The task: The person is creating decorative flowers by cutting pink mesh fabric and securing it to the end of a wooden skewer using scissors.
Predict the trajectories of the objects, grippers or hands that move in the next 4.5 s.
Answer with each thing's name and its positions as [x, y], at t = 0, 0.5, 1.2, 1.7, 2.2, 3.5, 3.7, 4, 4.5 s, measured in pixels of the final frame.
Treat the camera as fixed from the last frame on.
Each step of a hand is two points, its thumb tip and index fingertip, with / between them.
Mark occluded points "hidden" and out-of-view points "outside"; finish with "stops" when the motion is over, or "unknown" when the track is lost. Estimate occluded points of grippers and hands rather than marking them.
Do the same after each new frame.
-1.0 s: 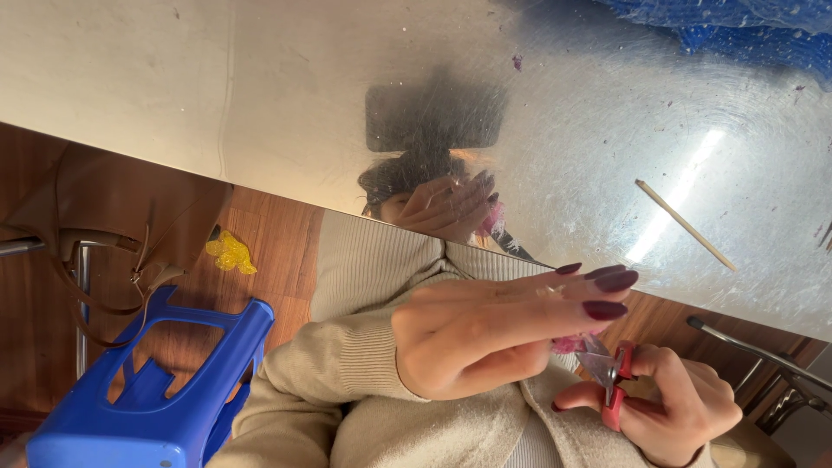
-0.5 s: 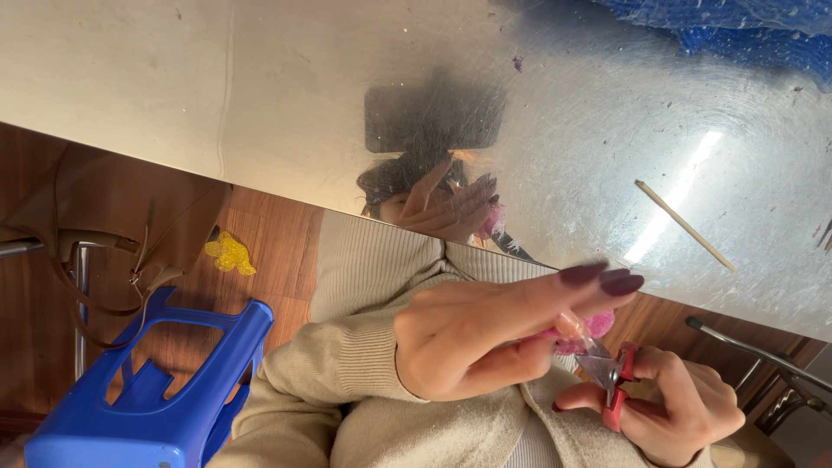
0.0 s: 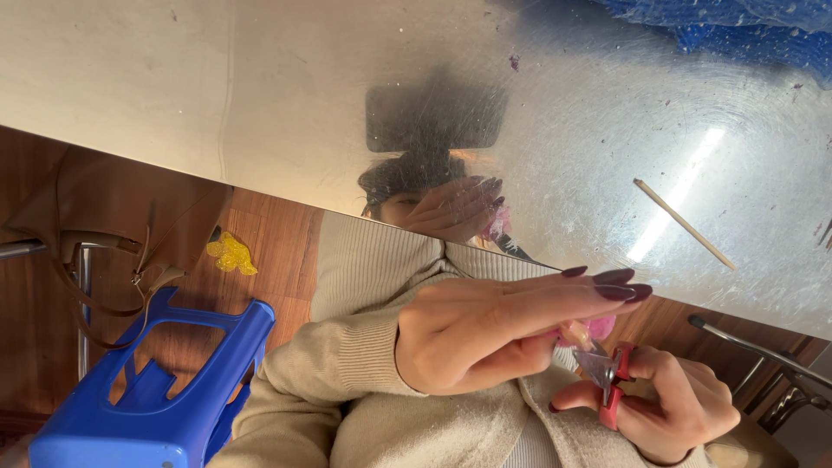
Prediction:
red-handled scissors: [606, 373] [601, 387] [597, 370] [622, 367] [683, 312] [564, 149] stops
small pink mesh piece: [591, 329] [597, 320] [594, 302] [504, 274] [392, 243] [457, 304] [440, 329] stops
clear orange-tinted plastic scrap: [576, 333] [579, 316] [580, 289] [535, 271] [434, 228] [478, 274] [471, 299] [475, 314] [476, 300]
left hand: [560, 319]/[591, 297] [553, 328]/[601, 288] [554, 286]/[598, 265] [509, 270]/[549, 250] [411, 257]/[423, 207] [465, 299]/[468, 291] [450, 315]/[463, 310] [444, 313]/[460, 315] [446, 310]/[468, 308]
right hand: [557, 393]/[626, 370] [589, 464]/[577, 388] [604, 446]/[587, 400] [624, 453]/[653, 401] [698, 370]/[698, 353] [494, 301]/[493, 293] [491, 329]/[489, 318] [501, 349]/[499, 327] [525, 315]/[519, 305]

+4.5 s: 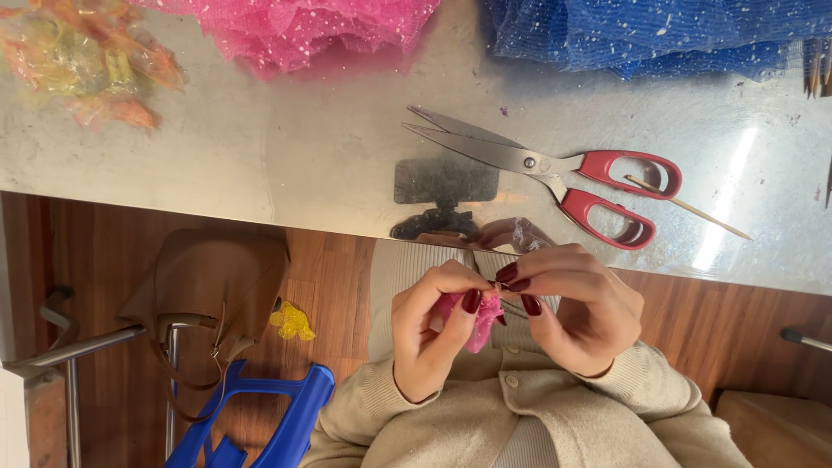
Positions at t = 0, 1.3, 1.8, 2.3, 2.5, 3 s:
small pink mesh piece: [473, 316] [446, 292] [448, 293] [424, 291] [412, 289] [453, 310]
clear orange-tinted plastic scrap: [498, 289] [482, 230] [484, 230] [477, 224] [475, 224] [483, 242]
left hand: [472, 294]/[490, 293] [459, 278]/[449, 263] [456, 283]/[453, 277] [421, 282]/[426, 272] [407, 285]/[414, 269] [444, 313]/[427, 282]
right hand: [537, 293]/[531, 287] [506, 291]/[491, 264] [551, 270]/[541, 269] [492, 243]/[492, 234] [487, 259]/[488, 240] [517, 252]/[531, 270]

